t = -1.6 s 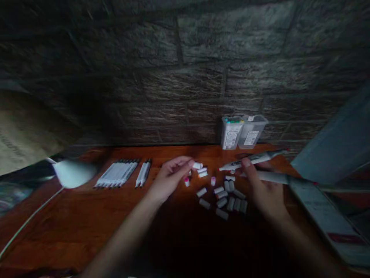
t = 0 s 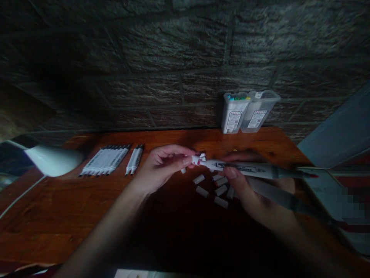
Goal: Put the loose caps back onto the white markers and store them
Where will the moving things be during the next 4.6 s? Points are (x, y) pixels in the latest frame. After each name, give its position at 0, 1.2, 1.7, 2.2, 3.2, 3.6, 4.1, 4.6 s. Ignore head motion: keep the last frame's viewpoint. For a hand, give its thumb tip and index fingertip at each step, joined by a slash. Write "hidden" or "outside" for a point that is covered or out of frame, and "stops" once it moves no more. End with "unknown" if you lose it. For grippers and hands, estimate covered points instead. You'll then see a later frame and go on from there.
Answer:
white dual-tip marker with pink nib: (250, 169) (264, 171) (257, 176) (248, 175) (254, 175) (251, 171) (260, 172) hidden
white dual-tip marker with red nib: (275, 195) (285, 193) (279, 200) (270, 198) (275, 195) (274, 189) (281, 190) hidden
white cap with pink end: (195, 160) (192, 163) (197, 164) (196, 165) (195, 166) (196, 168) (192, 170) (197, 170)
left hand: (193, 162)/(193, 155) (190, 163)/(191, 156) (194, 166)/(195, 158) (194, 161)/(198, 158) (192, 161)/(197, 159) (194, 163)/(198, 160) (190, 163)/(194, 160) (194, 164)/(197, 162)
right hand: (223, 170)/(222, 162) (234, 166)/(232, 163) (223, 174)/(222, 165) (219, 176)/(219, 166) (226, 173)/(224, 168) (227, 169)/(225, 167) (234, 169)/(233, 167) unknown

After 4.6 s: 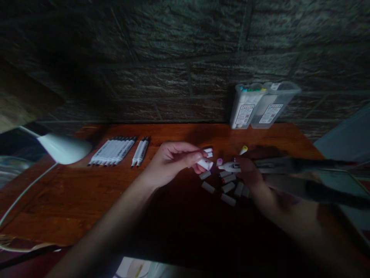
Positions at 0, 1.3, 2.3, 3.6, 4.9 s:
white dual-tip marker with pink nib: hidden (289, 162) hidden (269, 139) (241, 141)
white cap with pink end: (205, 164) (201, 162) (199, 157) (201, 150) (198, 142)
left hand: (202, 157)/(205, 155) (200, 153)/(204, 156) (200, 147)/(205, 159) (203, 158)/(201, 146) (200, 149)/(196, 137)

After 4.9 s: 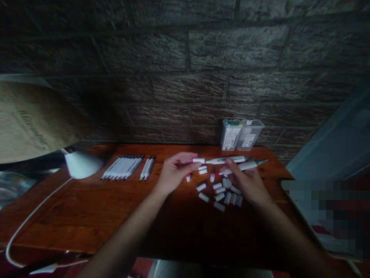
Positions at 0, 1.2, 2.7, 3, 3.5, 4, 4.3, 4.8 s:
white dual-tip marker with pink nib: (227, 161) (217, 155) (209, 160) (206, 164) (208, 166) (221, 160) (220, 159) (222, 155)
white dual-tip marker with red nib: (246, 166) (212, 175) stops
white cap with pink end: (198, 161) (187, 159) (196, 159) (195, 160) (195, 160) (199, 165) (203, 171) (203, 167)
left hand: (199, 165)/(197, 157) (189, 157)/(190, 159) (198, 164)/(192, 155) (196, 163)/(194, 155) (197, 162)/(194, 157) (203, 170)/(200, 163) (206, 176)/(205, 169) (204, 174)/(203, 165)
right hand: (227, 161)/(223, 169) (211, 162)/(220, 164) (210, 172)/(205, 164) (207, 175)/(201, 169) (208, 171)/(204, 165) (224, 155)/(223, 154) (222, 156)/(221, 153) (222, 153)/(225, 154)

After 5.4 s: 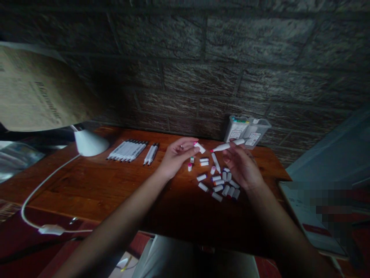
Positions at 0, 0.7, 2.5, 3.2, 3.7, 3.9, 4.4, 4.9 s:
white dual-tip marker with pink nib: (228, 145) (226, 156) (228, 155) (229, 155) (227, 163) (227, 166) (235, 158) (229, 149)
white cap with pink end: (199, 148) (210, 161) (206, 155) (211, 161) (213, 170) (214, 179) (213, 163) (212, 159)
left hand: (200, 151)/(198, 143) (209, 168)/(208, 162) (204, 160)/(207, 156) (209, 166)/(211, 157) (215, 180)/(214, 173) (216, 188)/(214, 183) (213, 170)/(213, 171) (213, 166)/(213, 164)
right hand: (230, 146)/(234, 145) (223, 148)/(228, 165) (223, 148)/(227, 163) (233, 142)/(230, 165) unknown

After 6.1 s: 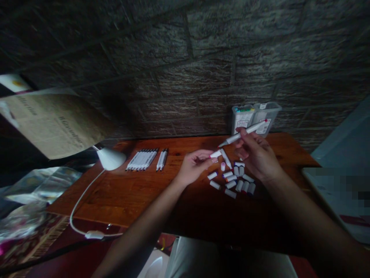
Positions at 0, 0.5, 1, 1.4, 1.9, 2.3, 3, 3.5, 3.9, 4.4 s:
white dual-tip marker with pink nib: (244, 133) (240, 137) (239, 150) (241, 151) (242, 156) (238, 145) (240, 142) (216, 159) stops
white cap with pink end: (216, 154) (215, 154) (222, 163) (224, 162) (225, 170) (217, 150) (231, 157) hidden hidden hidden
white cap with pink end: hidden hidden hidden hidden hidden (199, 169) (199, 164) (196, 145) (204, 153) (200, 155)
left hand: (218, 162)/(217, 156) (217, 161)/(216, 155) (225, 173)/(223, 165) (221, 168)/(223, 159) (223, 173)/(226, 163) (205, 150)/(209, 148) (203, 169)/(203, 166) (194, 144)/(194, 140) (203, 153)/(202, 148) (198, 147)/(202, 160)
right hand: (240, 133)/(238, 137) (237, 135)/(235, 142) (230, 142)/(238, 157) (233, 142)/(241, 156) (237, 145)/(240, 158) (233, 138)/(237, 153) (235, 137)/(236, 145) (212, 165)/(208, 166) (213, 165)/(208, 163) (215, 164)/(210, 158)

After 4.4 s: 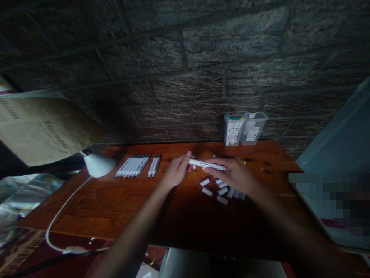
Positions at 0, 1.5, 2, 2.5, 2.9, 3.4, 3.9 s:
white dual-tip marker with pink nib: (208, 164) (204, 168) (209, 162) (209, 164) (199, 175) (198, 181) (199, 172)
white cap with pink end: (193, 161) (188, 165) (195, 159) (195, 160) (184, 174) (183, 180) (183, 169)
left hand: (191, 153)/(195, 166) (183, 145)/(191, 160) (194, 156)/(195, 156) (197, 162)/(199, 155) (175, 141)/(193, 152) (180, 145)/(199, 163) (172, 141)/(193, 155)
right hand: (208, 170)/(203, 164) (206, 173)/(201, 169) (208, 168)/(205, 166) (210, 168)/(209, 172) (200, 182)/(201, 183) (196, 188)/(200, 191) (200, 179)/(199, 180)

